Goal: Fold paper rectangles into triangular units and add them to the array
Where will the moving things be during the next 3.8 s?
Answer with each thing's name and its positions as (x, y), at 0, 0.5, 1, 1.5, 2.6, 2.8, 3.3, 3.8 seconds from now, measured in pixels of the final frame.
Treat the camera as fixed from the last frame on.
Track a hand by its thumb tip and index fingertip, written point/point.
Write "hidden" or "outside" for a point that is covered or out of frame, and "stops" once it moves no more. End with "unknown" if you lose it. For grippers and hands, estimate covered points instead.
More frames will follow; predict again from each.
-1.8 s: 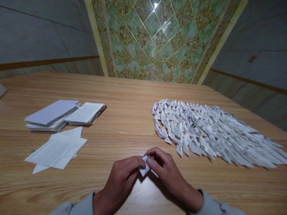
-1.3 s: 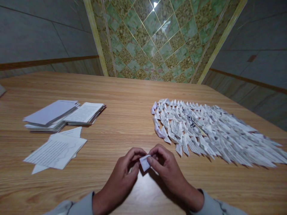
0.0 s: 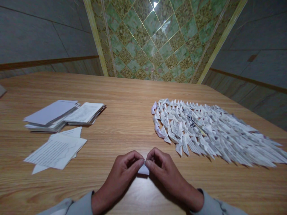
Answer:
small folded lavender paper boat: (144, 168) (144, 163) (147, 161) (147, 168) (149, 159) (147, 157) (147, 159) (146, 161)
left hand: (145, 160)/(144, 168) (148, 161)/(146, 166) (148, 163)/(148, 166) (149, 167)/(148, 176) (146, 162)/(144, 170) (146, 161)/(144, 169) (146, 164)/(144, 171) (147, 165)/(146, 171)
right hand: (145, 161)/(148, 166) (147, 159)/(149, 166) (150, 154)/(152, 162) (146, 161)/(150, 169) (143, 164)/(148, 164) (145, 162)/(149, 158) (145, 163)/(153, 168) (148, 160)/(152, 168)

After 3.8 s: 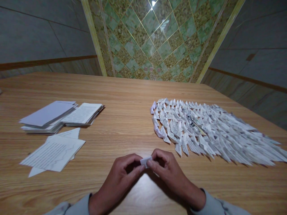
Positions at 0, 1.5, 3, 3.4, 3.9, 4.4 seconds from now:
small folded lavender paper boat: (146, 162) (146, 171) (145, 156) (144, 155) (145, 157) (145, 160)
left hand: (146, 165)/(146, 172) (145, 164)/(144, 172) (138, 151)/(135, 156) (134, 150)/(131, 153) (136, 152)/(133, 156) (142, 159)/(135, 157)
right hand: (147, 161)/(151, 169) (145, 161)/(147, 172) (156, 151)/(156, 160) (156, 157)/(149, 158) (150, 159)/(153, 166) (145, 162)/(149, 167)

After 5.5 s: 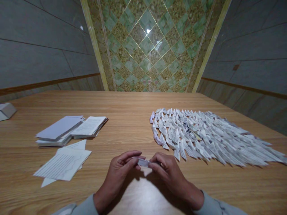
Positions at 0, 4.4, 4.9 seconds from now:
small folded lavender paper boat: (143, 162) (152, 118) (152, 118)
left hand: (139, 157)/(140, 153) (72, 128)/(69, 126) (57, 128)/(54, 125)
right hand: (148, 162)/(149, 171) (153, 170)/(154, 182) (153, 171)/(156, 183)

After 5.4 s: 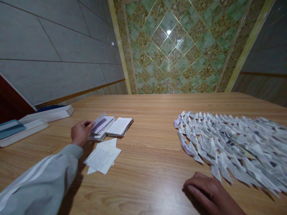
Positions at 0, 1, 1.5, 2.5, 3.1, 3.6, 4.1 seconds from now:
lavender paper sheet with curled corner: (99, 122) (183, 186) (180, 185) (176, 180) (118, 144) (102, 153) (104, 154)
left hand: (96, 122)/(93, 125) (169, 194)/(179, 187) (170, 191)/(176, 198) (167, 182)/(169, 187) (105, 154)/(106, 152) (99, 161)/(99, 159) (93, 135)/(92, 132)

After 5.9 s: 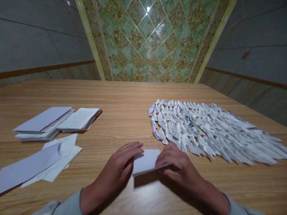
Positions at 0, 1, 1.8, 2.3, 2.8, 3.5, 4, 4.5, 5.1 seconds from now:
lavender paper rectangle: (148, 162) (148, 165) (149, 164) (149, 163) (148, 163) (150, 162) (149, 160) (147, 159) (146, 174)
left hand: (133, 158)/(144, 155) (135, 176)/(146, 171) (144, 205)/(154, 175) (143, 203)/(154, 175) (144, 209)/(154, 176) (142, 196)/(147, 173) (139, 171)/(144, 171) (139, 167)/(145, 163) (139, 165)/(139, 177)
right hand: (160, 165)/(157, 172) (157, 164)/(161, 169) (158, 160)/(160, 166) (158, 159)/(158, 164) (157, 158)/(151, 149) (162, 188)/(155, 175) (157, 167)/(156, 174) (150, 165)/(151, 169) (155, 162)/(157, 173)

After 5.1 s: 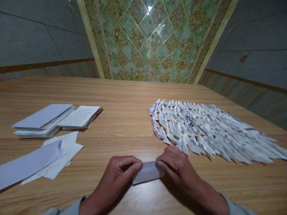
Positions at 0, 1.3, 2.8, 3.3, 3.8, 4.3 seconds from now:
lavender paper rectangle: (148, 172) (145, 172) (146, 164) (145, 164) (146, 163) (148, 163)
left hand: (142, 163)/(142, 175) (135, 177)/(142, 181) (140, 164)/(143, 163) (138, 181)/(148, 171) (133, 174)/(143, 169) (141, 165)/(144, 174)
right hand: (158, 160)/(159, 171) (152, 176)/(152, 179) (153, 166)/(152, 164) (152, 165)/(152, 163) (161, 160)/(156, 160) (152, 172)/(150, 171)

